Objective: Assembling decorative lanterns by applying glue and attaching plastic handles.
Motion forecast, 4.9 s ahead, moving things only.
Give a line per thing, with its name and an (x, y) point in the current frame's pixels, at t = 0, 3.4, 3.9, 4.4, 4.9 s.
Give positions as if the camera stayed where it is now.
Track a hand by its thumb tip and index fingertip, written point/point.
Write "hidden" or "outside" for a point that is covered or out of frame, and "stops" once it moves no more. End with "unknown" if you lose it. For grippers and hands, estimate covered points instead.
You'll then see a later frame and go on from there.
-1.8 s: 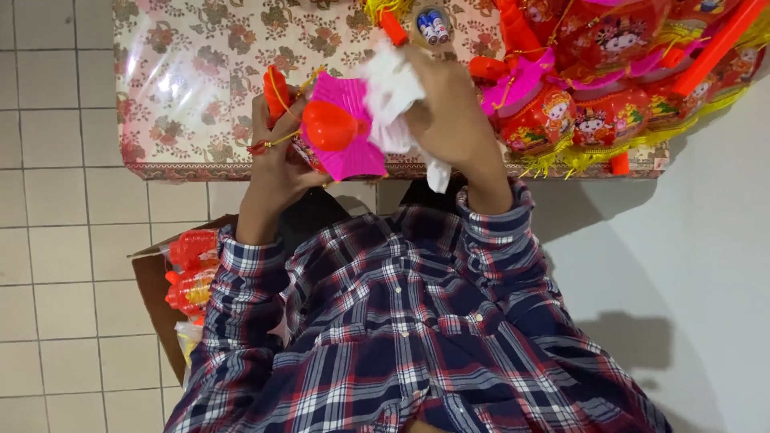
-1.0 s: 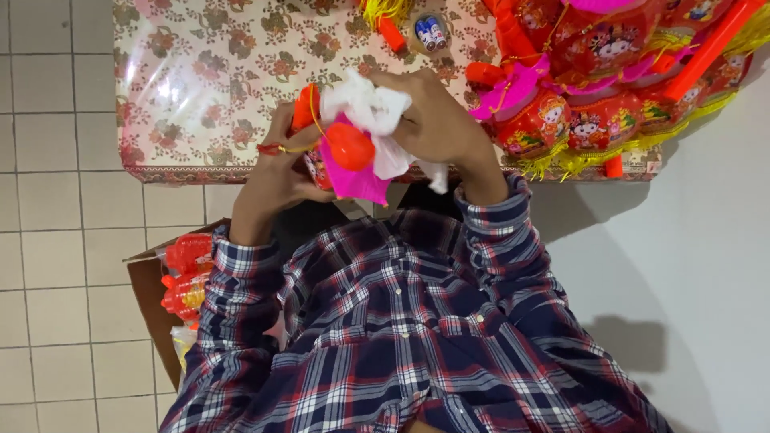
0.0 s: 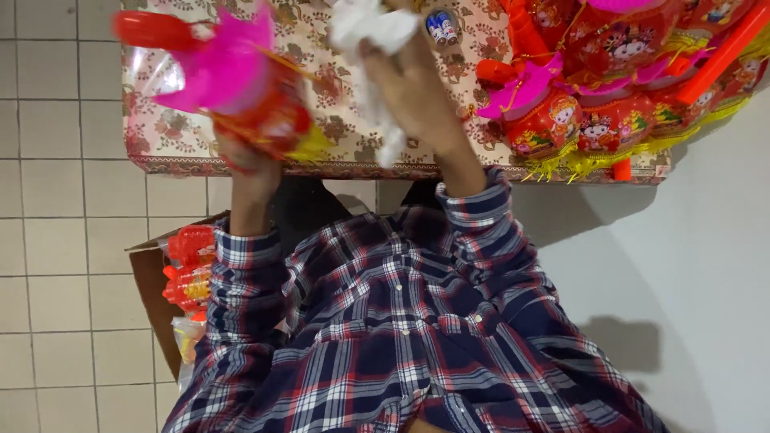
red lantern with pink roof: (247, 94) (714, 49) stops
crumpled white tissue: (373, 42) (326, 61) stops
left hand: (262, 149)/(263, 73) outside outside outside outside
right hand: (361, 42)/(356, 28) (568, 115)/(556, 92) outside outside outside

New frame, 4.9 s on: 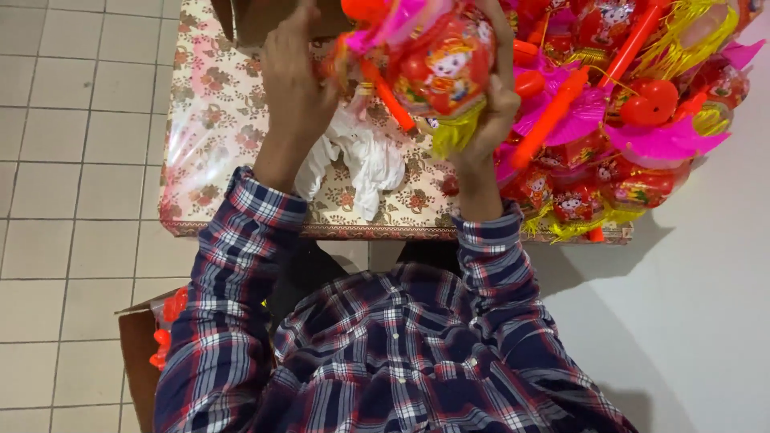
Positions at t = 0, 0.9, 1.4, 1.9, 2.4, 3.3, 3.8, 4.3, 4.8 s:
red lantern with pink roof: (439, 63) (384, 89) (377, 74) (364, 65) (347, 71) (371, 69) stops
orange-red plastic handle tube: (387, 96) (261, 130) (278, 109) (285, 113) (264, 107) (296, 130) (285, 139) (296, 137) (305, 138)
left hand: (342, 44)/(314, 4) (271, 134)/(273, 107) (285, 112)/(284, 101) (293, 116)/(292, 96) (270, 108)/(261, 100) (314, 130)/(296, 118) (326, 131)/(308, 128) (303, 122)/(299, 125) (315, 145)/(305, 124)
right hand: (479, 76)/(480, 8) (443, 94)/(421, 59) (419, 66)/(382, 66) (394, 63)/(402, 40) (338, 100)/(349, 64) (327, 136)/(316, 109) (324, 146)/(325, 124) (331, 133)/(332, 118) (335, 135)/(331, 116)

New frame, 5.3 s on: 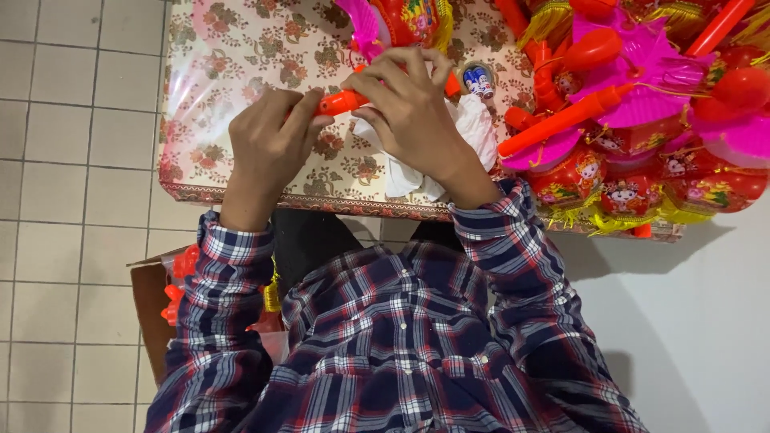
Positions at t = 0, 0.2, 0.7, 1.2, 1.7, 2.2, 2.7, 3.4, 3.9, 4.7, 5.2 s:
orange-red plastic handle tube: (320, 107) (318, 113) (319, 117) (319, 120) (283, 93) (291, 99) (293, 107) (332, 117) (337, 121) (332, 126) (327, 123)
blue and white battery: (473, 81) (473, 81) (473, 81) (473, 81) (473, 81) hidden hidden (389, 115) (389, 118) (372, 127) hidden
blue and white battery: (482, 81) (482, 81) (482, 81) (482, 81) (482, 81) hidden hidden hidden hidden hidden (377, 113)
left hand: (331, 114)/(318, 92) (346, 128)/(324, 99) (347, 129)/(320, 105) (347, 130)/(327, 106) (300, 99)/(281, 81) (312, 104)/(286, 85) (316, 112)/(291, 92) (350, 121)/(348, 97) (349, 126)/(347, 104) (346, 133)/(346, 107) (339, 130)/(338, 103)
right hand: (358, 105)/(349, 86) (356, 110)/(347, 87) (352, 112)/(356, 101) (348, 110)/(359, 111) (351, 122)/(344, 94) (479, 92)/(469, 58) (489, 87)/(483, 78) (393, 122)/(394, 102) (392, 125)/(402, 98) (365, 141)/(363, 109) (389, 111)/(399, 90)

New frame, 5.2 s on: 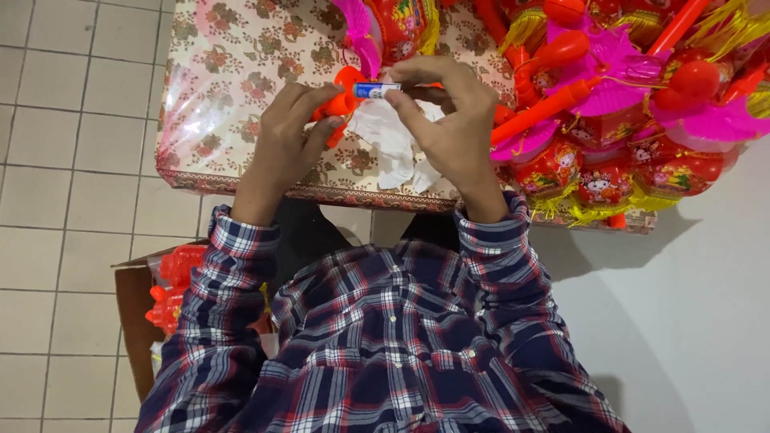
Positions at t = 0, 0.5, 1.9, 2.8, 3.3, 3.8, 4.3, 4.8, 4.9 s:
orange-red plastic handle tube: (327, 108) (308, 107) (306, 116) (305, 109) (307, 106) (308, 110) stops
blue and white battery: (377, 90) (327, 102) hidden hidden hidden hidden hidden hidden hidden
left hand: (338, 115)/(338, 89) (320, 114)/(322, 86) (327, 129)/(304, 99) (300, 117)/(285, 105) (307, 113)/(297, 95) (309, 119)/(298, 103) (307, 115)/(291, 104) (304, 102)/(303, 96) (293, 101)/(301, 100)
right hand: (386, 91)/(397, 69) (343, 105)/(336, 93) (338, 114)/(331, 96) (343, 101)/(343, 86) (348, 102)/(342, 84) (347, 101)/(342, 86) (333, 108)/(338, 93) (336, 102)/(337, 96) (336, 100)/(336, 98)

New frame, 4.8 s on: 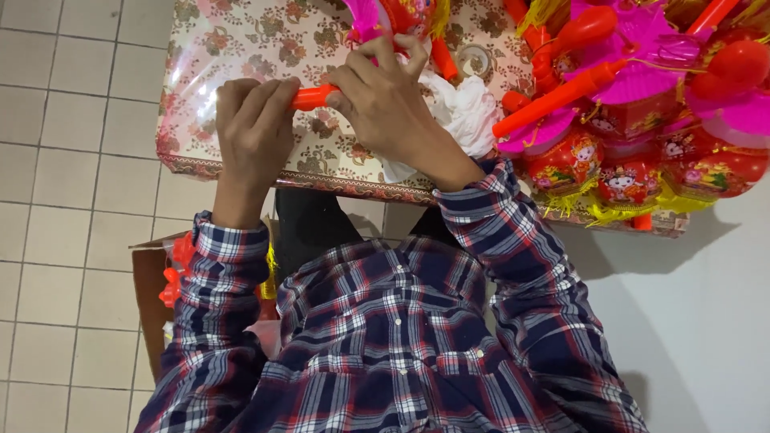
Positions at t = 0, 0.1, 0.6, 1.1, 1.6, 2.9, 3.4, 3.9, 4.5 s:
red lantern with pink roof: (402, 14) (402, 14) (370, 15) (316, 55) (343, 28) (344, 38) (364, 20) (370, 19) (352, 7)
orange-red plastic handle tube: (301, 99) (301, 100) (251, 68) (263, 97) (261, 38) (258, 54) (237, 48) (267, 79) (303, 94)
left hand: (297, 88)/(296, 81) (285, 86)/(293, 86) (261, 81)/(251, 55) (265, 107)/(276, 83) (248, 39)/(271, 24) (245, 55)/(273, 43) (241, 54)/(236, 45) (281, 78)/(274, 63) (305, 99)/(301, 81)
right hand: (327, 87)/(331, 81) (327, 85)/(331, 83) (378, 48)/outside (323, 94)/(313, 9) (349, 32)/outside (346, 38)/outside (345, 39)/outside (377, 33)/outside (316, 95)/(330, 75)

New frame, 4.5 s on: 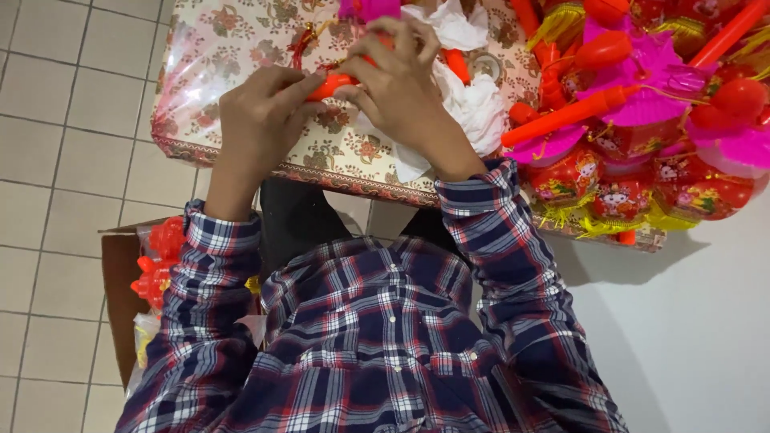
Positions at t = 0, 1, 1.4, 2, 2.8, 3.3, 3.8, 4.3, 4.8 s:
orange-red plastic handle tube: (318, 89) (317, 86) (312, 94) (311, 97) (314, 97) (297, 91) (321, 100) (304, 90) (306, 90)
blue and white battery: hidden hidden hidden hidden hidden (316, 76) (339, 98) (428, 79) (495, 65)
left hand: (320, 94)/(319, 76) (328, 91)/(312, 73) (346, 126)/(310, 82) (346, 124)/(311, 85) (334, 104)/(315, 87) (293, 72)/(307, 71) (322, 99)/(318, 94) (299, 81)/(301, 79) (303, 86)/(305, 83)
right hand: (331, 91)/(346, 72) (338, 82)/(349, 67) (337, 88)/(342, 63) (336, 92)/(346, 75) (332, 97)/(340, 82) (331, 78)/(341, 74) (333, 110)/(330, 86) (466, 69)/(473, 61) (477, 76)/(476, 70)

